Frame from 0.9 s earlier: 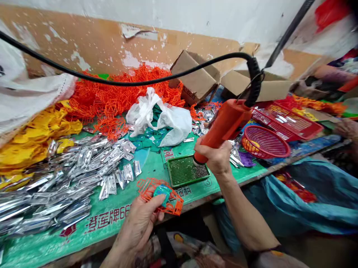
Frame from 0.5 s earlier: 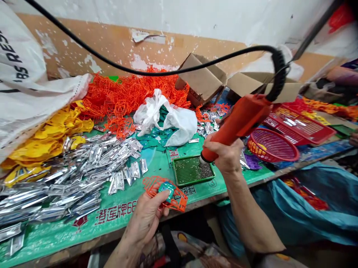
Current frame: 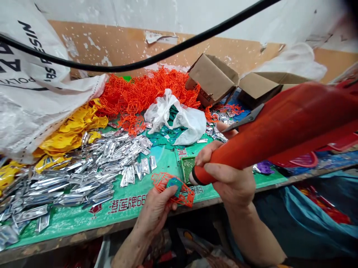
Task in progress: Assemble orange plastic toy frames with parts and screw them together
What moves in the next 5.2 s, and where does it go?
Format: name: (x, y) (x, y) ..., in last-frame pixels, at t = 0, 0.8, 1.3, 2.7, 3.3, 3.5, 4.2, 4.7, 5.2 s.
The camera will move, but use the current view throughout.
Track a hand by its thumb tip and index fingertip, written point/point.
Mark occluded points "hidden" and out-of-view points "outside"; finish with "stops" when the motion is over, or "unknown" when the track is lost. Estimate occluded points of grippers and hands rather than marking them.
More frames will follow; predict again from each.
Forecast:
orange electric screwdriver: (274, 132) (256, 137) (258, 140) (246, 133) (245, 134) (246, 133) (258, 140) (245, 144) (244, 152)
right hand: (205, 164)/(209, 156) (195, 165)/(200, 162) (198, 168)/(204, 162) (211, 149)/(215, 148) (211, 149)/(215, 149) (212, 148)/(216, 149) (196, 172)/(200, 158) (193, 172)/(196, 166) (188, 178)/(192, 171)

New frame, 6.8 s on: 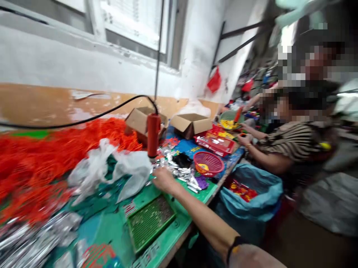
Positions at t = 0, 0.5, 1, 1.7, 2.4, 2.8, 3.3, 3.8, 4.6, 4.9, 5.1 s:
orange toy frame with teal insert: hidden hidden (130, 234) outside (104, 263) (113, 263) (115, 265) (121, 262) (119, 265) (119, 260) (122, 249)
silver plastic trim piece: hidden (151, 181) (162, 187) (114, 251) outside outside hidden hidden hidden hidden hidden
right hand: (150, 179)/(152, 174) (152, 185)/(153, 181) (161, 191)/(160, 190) (113, 265)/(103, 251) outside outside outside outside outside outside (137, 267)/(129, 265)

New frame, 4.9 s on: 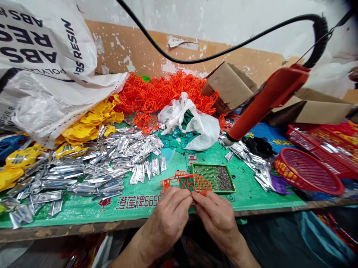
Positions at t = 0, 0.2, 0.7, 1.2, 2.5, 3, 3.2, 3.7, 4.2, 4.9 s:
orange electric screwdriver: (266, 104) (266, 104) (266, 104) (266, 104) (266, 104) (266, 104) (266, 104) (266, 104) (277, 95) (252, 132)
orange toy frame with teal insert: (187, 184) (191, 179) (191, 184) (190, 184) (181, 193) (174, 200) (175, 200) (174, 197) (177, 198) (178, 195)
silver plastic trim piece: hidden hidden hidden hidden (181, 197) (176, 190) (177, 190) (175, 187) (179, 188) (181, 186)
left hand: (186, 204)/(197, 203) (180, 201)/(189, 195) (178, 200)/(188, 204) (180, 201)/(190, 207) (183, 205)/(190, 201) (183, 192)/(183, 187) (182, 192)/(181, 188) (181, 190)/(179, 185) (186, 190)/(185, 184) (187, 188)/(187, 184)
right hand: (196, 201)/(188, 194) (197, 198)/(193, 192) (197, 201)/(197, 196) (197, 202)/(195, 197) (183, 198)/(176, 197) (218, 176)/(211, 173) (212, 181)/(210, 177) (228, 188)/(225, 188) (263, 111)/(272, 93) (219, 139)/(224, 131)

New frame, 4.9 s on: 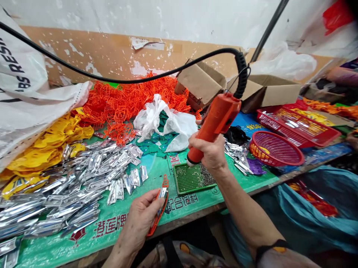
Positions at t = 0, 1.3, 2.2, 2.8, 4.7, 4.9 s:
orange electric screwdriver: (213, 128) (207, 133) hidden (218, 148) hidden hidden
left hand: (168, 196)/(170, 190) (172, 194)/(173, 189) (174, 195)/(178, 186) (176, 194)/(178, 186) unknown
right hand: (189, 140)/(193, 131) (184, 145)/(192, 125) (185, 166)/(189, 147) (179, 170)/(185, 163) unknown

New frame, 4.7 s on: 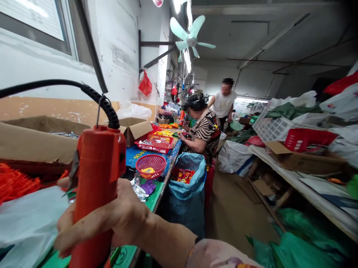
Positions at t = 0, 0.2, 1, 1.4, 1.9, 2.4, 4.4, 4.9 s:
orange electric screwdriver: hidden (62, 216) (31, 237) (18, 247) (20, 246) (19, 246) hidden hidden

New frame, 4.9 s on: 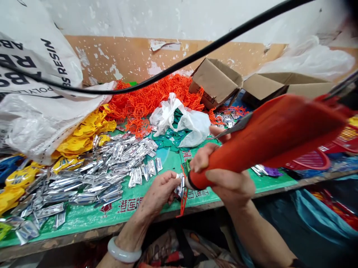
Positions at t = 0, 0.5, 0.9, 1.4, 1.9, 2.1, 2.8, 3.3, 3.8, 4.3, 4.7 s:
orange electric screwdriver: (266, 141) (248, 120) (247, 101) (238, 101) stops
orange toy frame with teal insert: (183, 191) (176, 190) (171, 199) (163, 200) (148, 197) (148, 199) (162, 188) (172, 184) (174, 186) (178, 193) (176, 194)
silver plastic trim piece: (180, 185) (166, 184) (160, 197) (153, 210) (159, 201) (161, 198) (167, 187) (169, 181) (172, 175) (173, 179) (172, 180)
silver plastic trim piece: hidden hidden hidden hidden (155, 161) (160, 166) (172, 190) (173, 193) (177, 201) (178, 212) (178, 214)
left hand: (184, 178)/(181, 185) (171, 174)/(172, 171) (173, 185)/(172, 178) (157, 195)/(158, 185) (143, 200)/(139, 190) (141, 197)/(135, 190) (153, 191)/(145, 175) (174, 196)/(181, 189) (173, 205)/(180, 196) (173, 214)/(180, 206) (171, 215)/(180, 208)
right hand: (202, 171)/(205, 153) (214, 135)/(220, 133) (217, 129)/(237, 114) (160, 164)/(161, 160) (156, 161)/(158, 162) (161, 169)/(163, 170) (172, 182)/(171, 187) (177, 196)/(176, 190) (187, 200)/(187, 203) (186, 210)/(190, 212) (186, 210)/(189, 212)

